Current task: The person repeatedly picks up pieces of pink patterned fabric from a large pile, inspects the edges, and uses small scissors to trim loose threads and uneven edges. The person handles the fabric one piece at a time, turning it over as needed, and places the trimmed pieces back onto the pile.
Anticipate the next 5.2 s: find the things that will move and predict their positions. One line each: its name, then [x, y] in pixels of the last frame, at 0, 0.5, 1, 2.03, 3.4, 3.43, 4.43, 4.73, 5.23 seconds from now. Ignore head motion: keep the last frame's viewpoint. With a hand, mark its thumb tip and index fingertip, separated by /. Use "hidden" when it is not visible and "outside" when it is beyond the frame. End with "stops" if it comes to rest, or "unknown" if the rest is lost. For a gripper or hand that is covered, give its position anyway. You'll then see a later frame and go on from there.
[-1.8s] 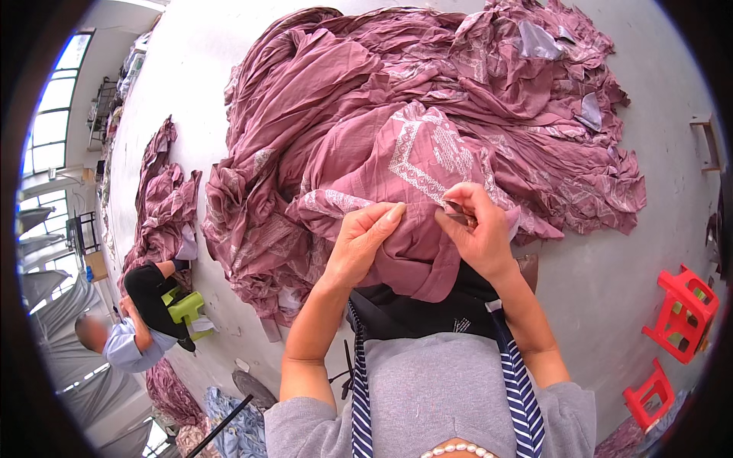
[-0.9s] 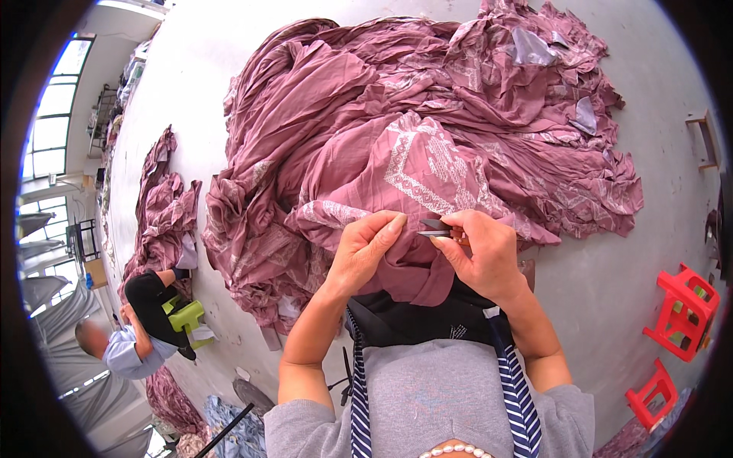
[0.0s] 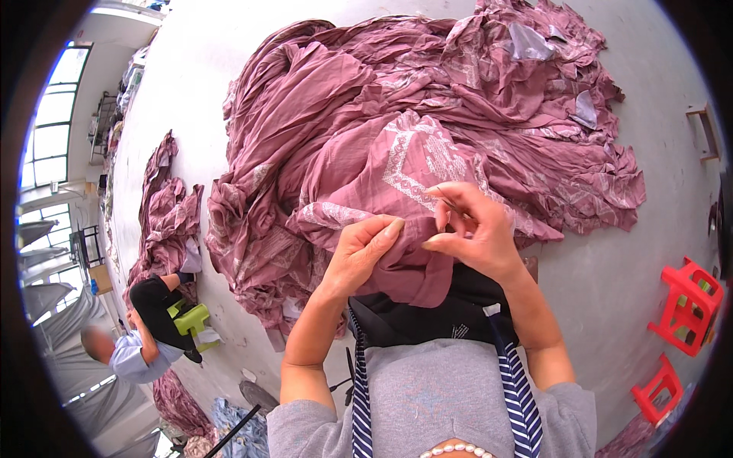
small thread scissors: [448, 224] [442, 228] [450, 232] [539, 202] [386, 267] [393, 258] [449, 110] [405, 178] [393, 190]
pink patterned garment: [401, 195] [402, 196] [400, 198] [400, 198] [365, 194] stops
left hand: [395, 227]/[408, 231] [393, 237]/[395, 232] [383, 246]/[380, 241] [198, 241]/[181, 245] [284, 178]/[271, 155] [296, 181]/[288, 153] [362, 217]/[361, 197] stops
right hand: [425, 232]/[434, 212] [420, 236]/[424, 226] [418, 248]/[425, 217] [519, 201]/[520, 191] [391, 263]/[387, 236] [398, 253]/[391, 230] [437, 123]/[457, 109] [404, 187]/[413, 170] [389, 200]/[399, 183]

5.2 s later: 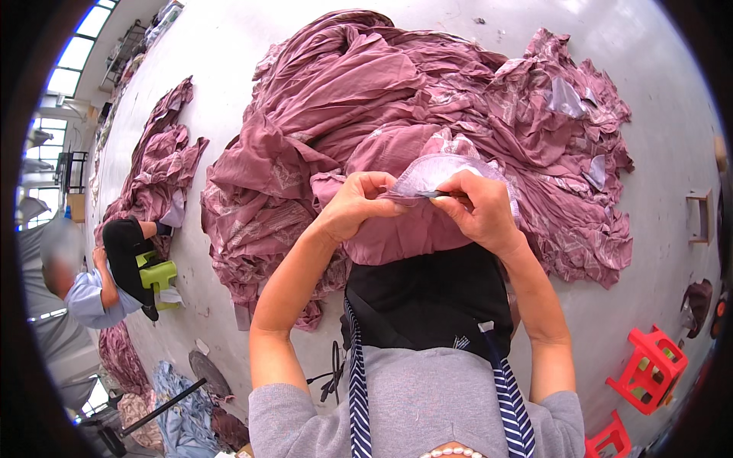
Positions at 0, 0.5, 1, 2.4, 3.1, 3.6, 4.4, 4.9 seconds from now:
small thread scissors: [440, 194] [413, 194] [451, 183] [526, 245] [539, 223] [518, 237] [531, 236] [468, 256]
pink patterned garment: [407, 189] [397, 190] [399, 194] [440, 192] [454, 189] [417, 214] [446, 198] [390, 203]
left hand: [400, 210]/[405, 193] [405, 211]/[410, 196] [400, 212]/[405, 197] [462, 172]/[469, 171] [455, 216]/[459, 211] [415, 322]/[414, 310] [428, 217]/[441, 209] [214, 208]/[211, 205]
right hand: [434, 202]/[446, 189] [417, 206]/[433, 190] [429, 204]/[437, 173] [519, 233]/[518, 231] [524, 213]/[522, 218] [511, 232]/[510, 237] [525, 226]/[523, 229] [501, 240]/[511, 224]

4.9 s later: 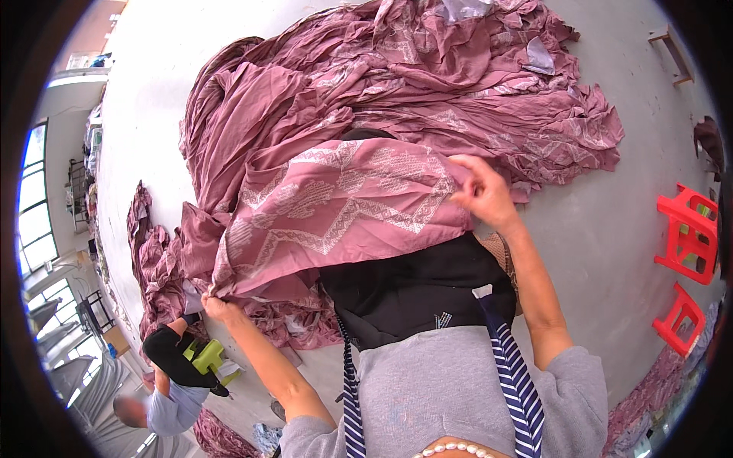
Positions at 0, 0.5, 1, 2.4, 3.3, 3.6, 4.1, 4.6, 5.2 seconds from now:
small thread scissors: [426, 225] [360, 279] [463, 227] [420, 190] [431, 214] [445, 210] [464, 181] [455, 173] [478, 168]
pink patterned garment: [338, 206] [332, 214] [335, 216] [298, 224] [294, 231] [294, 232] [299, 230] [299, 227] [286, 218]
left hand: [212, 282]/[207, 281] [294, 226]/[287, 211] [419, 212]/[417, 197] [389, 208]/[395, 198] [384, 209]/[384, 209] [377, 200]/[373, 204] [365, 191]/[396, 194] [363, 195]/[394, 205] [330, 215]/[314, 205]
right hand: [455, 191]/[459, 170] [374, 269]/[374, 263] [453, 228]/[453, 223] [425, 196]/[432, 191] [400, 231]/[418, 209] [418, 210]/[422, 206] [438, 185]/[438, 192] [432, 176]/[434, 182] [458, 161]/[458, 163]

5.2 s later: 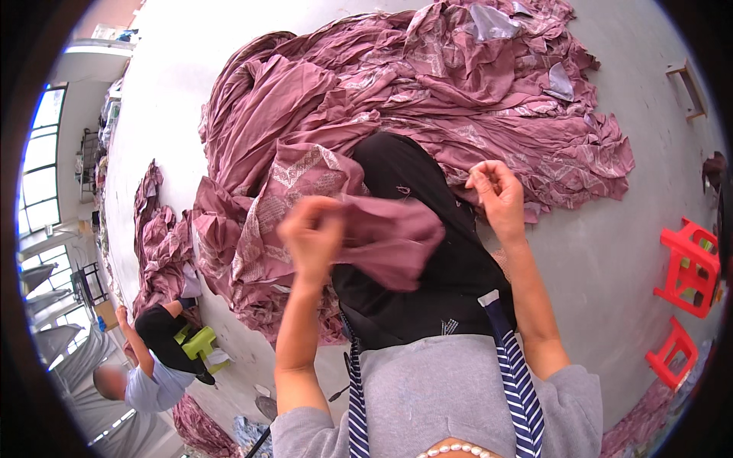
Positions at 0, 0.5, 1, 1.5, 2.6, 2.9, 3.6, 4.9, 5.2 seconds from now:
small thread scissors: [491, 181] [501, 175] [514, 182] [527, 189] [463, 208] [329, 234] [424, 233] [420, 112] [468, 113]
pink patterned garment: [309, 206] [307, 205] [272, 185] [267, 179] [232, 201] stops
pink patterned garment: hidden hidden [476, 180] [481, 179] [490, 178] [437, 174] [363, 211] [355, 207] [349, 209]
left hand: [345, 214]/[331, 203] [277, 193]/[269, 175] [250, 266]/[242, 255] [255, 263]/[245, 252] [447, 272]/[435, 236] [446, 230]/[418, 198] [287, 238]/[291, 225] [283, 225]/[284, 214] [282, 216]/[272, 207]
right hand: [474, 173]/[473, 174] [492, 175]/[489, 178] [493, 202]/[503, 190] [510, 202]/[511, 204] [443, 220]/[458, 225] [339, 234]/[344, 224] [422, 231]/[424, 212] [412, 118]/[423, 120] [443, 111]/[446, 110]

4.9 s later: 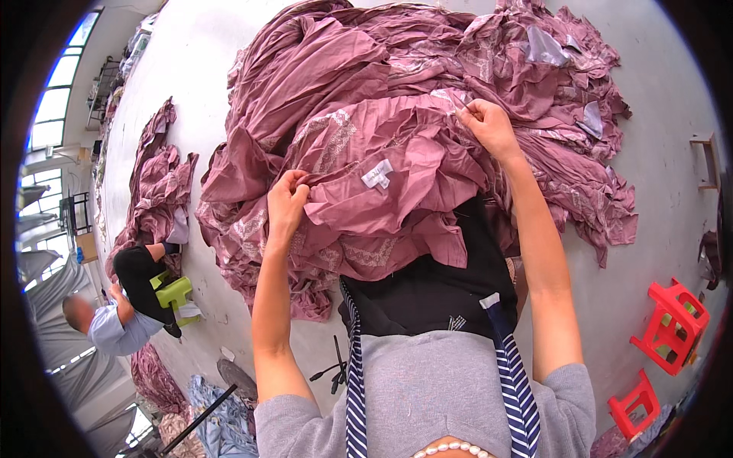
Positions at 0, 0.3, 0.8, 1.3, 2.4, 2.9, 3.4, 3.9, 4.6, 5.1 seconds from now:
small thread scissors: [467, 108] [514, 121] [498, 146] [488, 166] [459, 151] [455, 156] [455, 159] [481, 161] [460, 160] [499, 146]
left hand: [301, 184]/[303, 173] [309, 171]/[300, 159] [419, 156]/[403, 136] [418, 142]/[415, 136] [406, 139]/[405, 141] [416, 140]/[417, 142] [422, 141]/[421, 142] [423, 138]/[422, 142] [419, 136]/[422, 142] [424, 133]/[429, 140]
right hand: [458, 111]/[467, 117] [492, 113]/[494, 113] [485, 141]/[483, 134] [473, 159]/[475, 166] [462, 159]/[472, 142] [453, 168]/[466, 150] [452, 170]/[465, 151] [453, 166]/[466, 138] [458, 168]/[475, 154] [478, 155]/[488, 131]

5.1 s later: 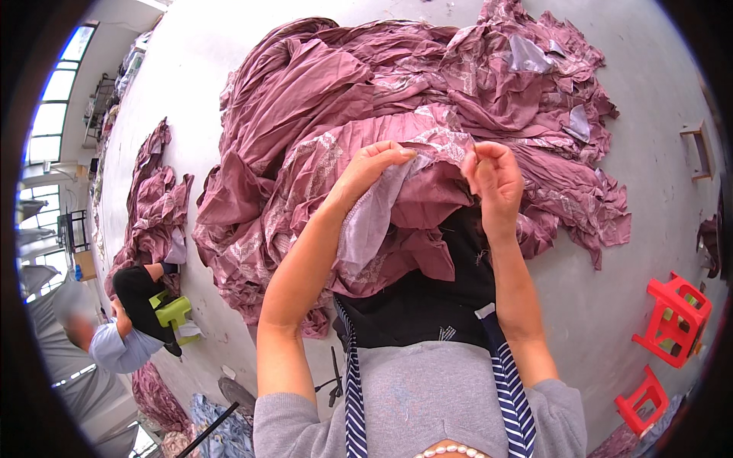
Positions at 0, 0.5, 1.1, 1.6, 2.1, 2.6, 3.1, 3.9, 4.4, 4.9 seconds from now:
small thread scissors: [478, 160] [492, 146] [399, 232] [406, 127] [402, 140] [363, 345] [477, 198] [484, 231] [487, 249] [541, 230]
pink patterned garment: [366, 195] [368, 202] [340, 215] [339, 217] [341, 208] [364, 203] [308, 202] [329, 209] [334, 213] [328, 212]
left hand: [406, 152]/[411, 158] [321, 174]/[325, 168] [333, 235]/[340, 193] [345, 251]/[362, 216] [350, 244]/[363, 218] [385, 272]/[415, 233] [145, 255]/[157, 237] [438, 222]/[437, 199] [443, 214]/[437, 212] [427, 207]/[423, 210]
right hand: [457, 171]/[467, 146] [471, 144]/[474, 140] [407, 216]/[399, 208] [388, 133]/[401, 133] [390, 148]/[403, 146] [356, 350]/[351, 339] [454, 202]/[458, 170] [396, 272]/[391, 261] [473, 239]/[482, 234] [516, 223]/[518, 226]

